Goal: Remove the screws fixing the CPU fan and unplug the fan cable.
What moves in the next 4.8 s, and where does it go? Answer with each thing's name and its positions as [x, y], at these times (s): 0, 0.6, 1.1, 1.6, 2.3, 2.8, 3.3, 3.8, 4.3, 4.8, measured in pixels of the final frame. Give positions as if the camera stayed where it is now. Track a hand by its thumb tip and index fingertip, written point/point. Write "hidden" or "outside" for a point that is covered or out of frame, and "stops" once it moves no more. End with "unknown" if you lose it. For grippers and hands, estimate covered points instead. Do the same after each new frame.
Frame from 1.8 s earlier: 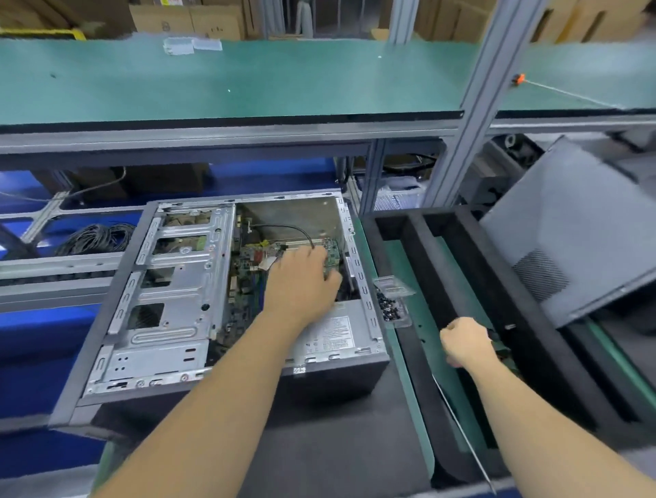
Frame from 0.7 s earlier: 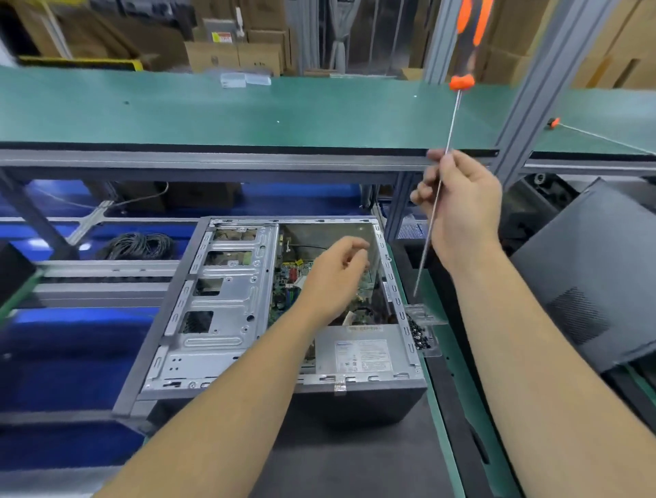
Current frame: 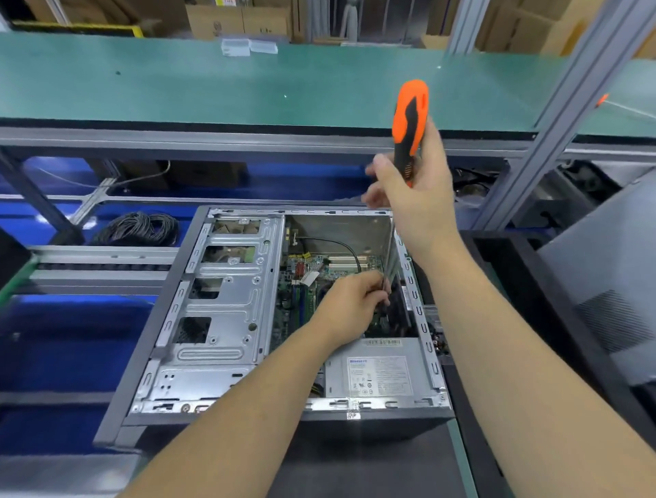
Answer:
open desktop computer case: [282, 318] [282, 318] [282, 318] [297, 325] [305, 328] [308, 331] [296, 330] [294, 332] [287, 330] [299, 338]
long screwdriver with orange and black handle: [402, 197] [415, 255] [460, 173] [452, 297] [437, 285] [458, 311] [447, 277] [448, 325] [442, 282] [482, 300]
left hand: [380, 293]/[385, 302] [394, 322]/[374, 347] [357, 286]/[344, 303] [294, 284]/[263, 251] [300, 292]/[251, 267] [268, 279]/[243, 252] [262, 286]/[230, 264] [252, 256]/[235, 228] [235, 260]/[208, 249] [235, 263]/[199, 265]
right hand: [381, 156]/[399, 116] [412, 222]/[419, 203] [453, 132]/[449, 138] [413, 277]/[431, 284] [397, 271]/[414, 274] [406, 293]/[429, 308] [390, 262]/[413, 273] [421, 310]/[425, 300] [402, 269]/[402, 264] [458, 273]/[455, 274]

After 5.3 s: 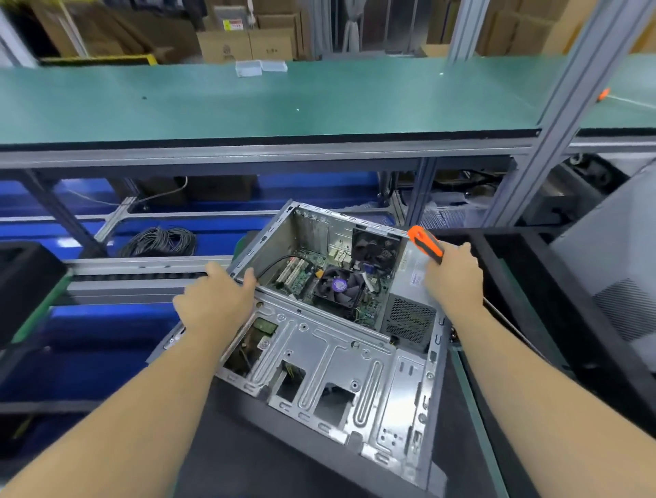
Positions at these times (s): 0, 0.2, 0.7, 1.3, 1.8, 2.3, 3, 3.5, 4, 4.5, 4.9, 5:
open desktop computer case: [318, 334] [324, 332] [314, 333] [323, 337] [341, 342] [344, 340] stops
long screwdriver with orange and black handle: [461, 279] [457, 295] [445, 295] [448, 279] [455, 280] [463, 74] [373, 179] [376, 174] [372, 195] stops
left hand: [249, 271]/[216, 286] [240, 265]/[227, 280] [221, 272]/[210, 291] [219, 288]/[209, 306] [229, 297]/[221, 305] [241, 280]/[231, 276] [263, 278]/[231, 267] stops
right hand: [443, 266]/[431, 258] [444, 281]/[441, 280] [427, 279]/[426, 280] [426, 266]/[421, 265] [432, 268]/[424, 260] [438, 4]/outside [367, 154]/[389, 110] [370, 143]/[392, 94] [365, 167]/[383, 126] stops

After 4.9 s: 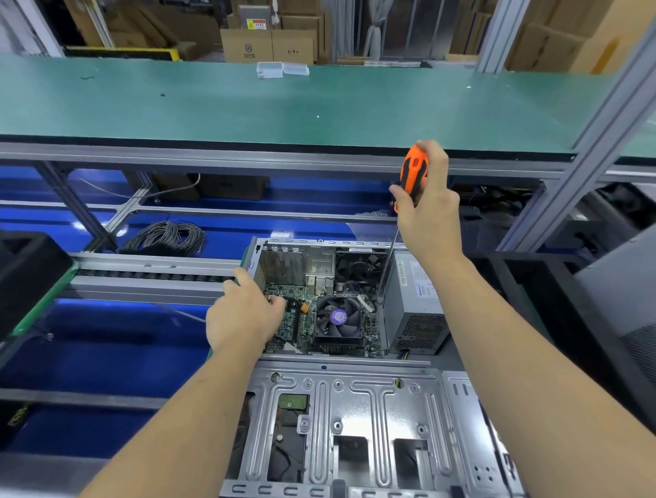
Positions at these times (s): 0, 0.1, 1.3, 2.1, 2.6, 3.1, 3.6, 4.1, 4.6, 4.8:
long screwdriver with orange and black handle: [400, 217] [399, 217] [390, 213] [384, 214] [394, 214] [390, 215] [385, 216] [395, 214] [383, 212] [383, 210]
left hand: [271, 294]/[237, 279] [271, 294]/[237, 279] [273, 294]/[237, 279] [274, 296]/[238, 279] [274, 296]/[237, 278] [274, 296]/[237, 277] [273, 295]/[238, 278] [274, 296]/[237, 276] [262, 283]/[238, 277] [265, 285]/[238, 276]
right hand: [395, 187]/[419, 146] [394, 186]/[419, 145] [367, 150]/[407, 167] [375, 179]/[385, 179] [374, 175]/[405, 178] [373, 189]/[385, 179] [383, 176]/[379, 182] [384, 170]/[405, 175] [369, 184]/[373, 169] [367, 168]/[371, 155]

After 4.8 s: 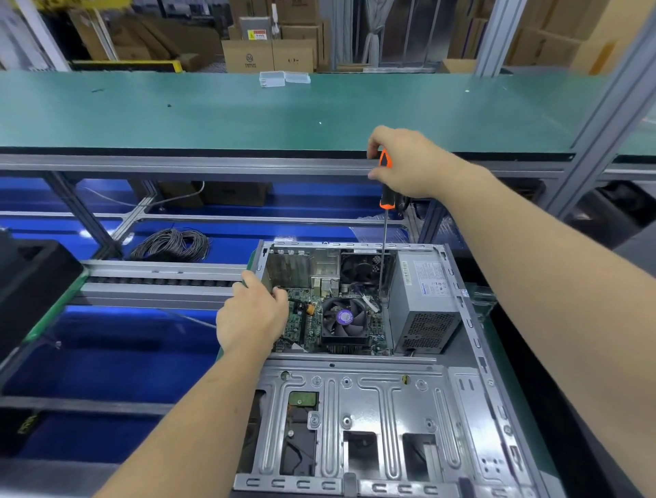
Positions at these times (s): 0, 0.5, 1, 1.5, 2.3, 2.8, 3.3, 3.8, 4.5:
long screwdriver with orange and black handle: [386, 212] [386, 216] [401, 201] [422, 163] [409, 164] [391, 199] [375, 185] [317, 216] [320, 216]
left hand: [272, 287]/[246, 279] [361, 312]/[355, 318] [353, 311]/[354, 324] [345, 288]/[353, 302] [333, 305]/[343, 311] [302, 278]/[300, 258] [265, 296]/[263, 254] [262, 297]/[265, 255] [263, 295]/[268, 258]
right hand: [370, 171]/[374, 159] [380, 187]/[364, 151] [405, 173]/[395, 115] [433, 115]/[452, 34] [415, 117]/[435, 40] [394, 158]/[393, 104] [378, 144]/[389, 85] [316, 195]/[314, 156] [320, 192]/[319, 156]

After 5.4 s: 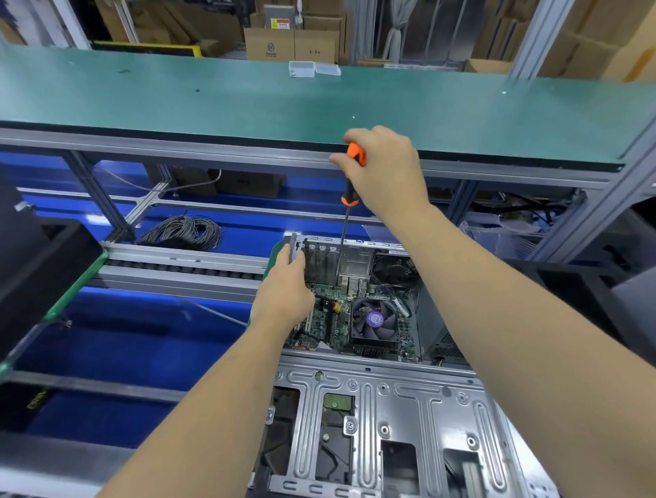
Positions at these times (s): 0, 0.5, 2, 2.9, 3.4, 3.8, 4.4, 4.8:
left hand: [296, 293]/[299, 255] [295, 293]/[300, 257] [300, 292]/[299, 244] [302, 289]/[300, 244] [341, 294]/[352, 300] [308, 305]/[319, 305] [318, 300]/[330, 300] [318, 301]/[329, 300]
right hand: [333, 153]/[344, 144] [340, 170]/[339, 172] [333, 188]/[325, 177] [334, 171]/[333, 170] [323, 182]/[329, 169] [341, 163]/[347, 157] [344, 173]/[349, 167] [345, 172]/[349, 165]

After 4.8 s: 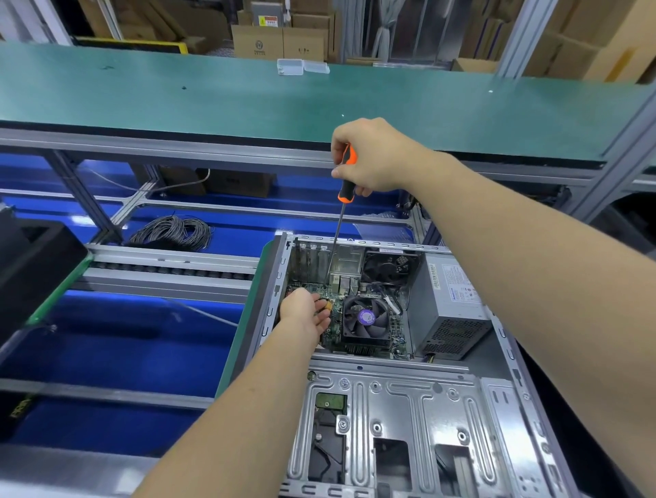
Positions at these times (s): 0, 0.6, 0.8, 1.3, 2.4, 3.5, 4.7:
long screwdriver with orange and black handle: [343, 205] [346, 200] [350, 191] [367, 190] [332, 211] [327, 210] [299, 213]
left hand: [309, 300]/[320, 299] [305, 301]/[317, 300] [305, 301]/[311, 302] [311, 300]/[327, 302] [263, 267]/[271, 279] [268, 280]/[269, 280] [268, 280]/[271, 282]
right hand: [333, 171]/[338, 163] [336, 162]/[341, 156] [343, 148]/[348, 139] [365, 134]/[373, 126] [326, 168]/[339, 165] [315, 167]/[326, 163] [294, 188]/[288, 177]

